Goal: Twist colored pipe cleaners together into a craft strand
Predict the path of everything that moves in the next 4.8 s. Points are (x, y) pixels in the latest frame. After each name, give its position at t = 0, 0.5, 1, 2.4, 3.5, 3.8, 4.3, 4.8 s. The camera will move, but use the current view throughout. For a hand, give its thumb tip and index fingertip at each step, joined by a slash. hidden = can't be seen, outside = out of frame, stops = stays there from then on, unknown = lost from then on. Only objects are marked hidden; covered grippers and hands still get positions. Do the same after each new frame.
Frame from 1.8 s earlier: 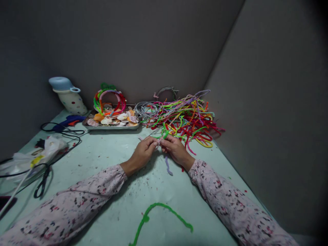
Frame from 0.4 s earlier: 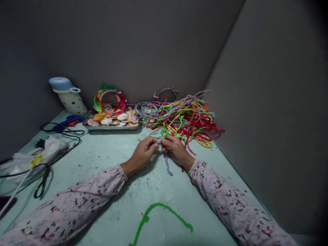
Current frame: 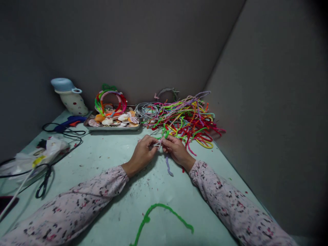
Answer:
left hand: (157, 147)/(159, 145) (161, 149)/(158, 137) (159, 144)/(159, 143) stops

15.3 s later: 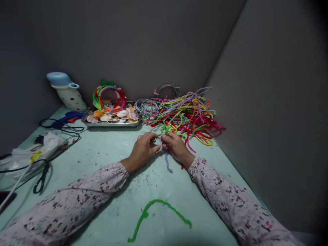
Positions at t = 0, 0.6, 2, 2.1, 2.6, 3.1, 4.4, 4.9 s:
left hand: (160, 146)/(159, 139) (158, 143)/(160, 138) (156, 140)/(157, 139) (156, 140)/(157, 138) (157, 139)/(157, 138) stops

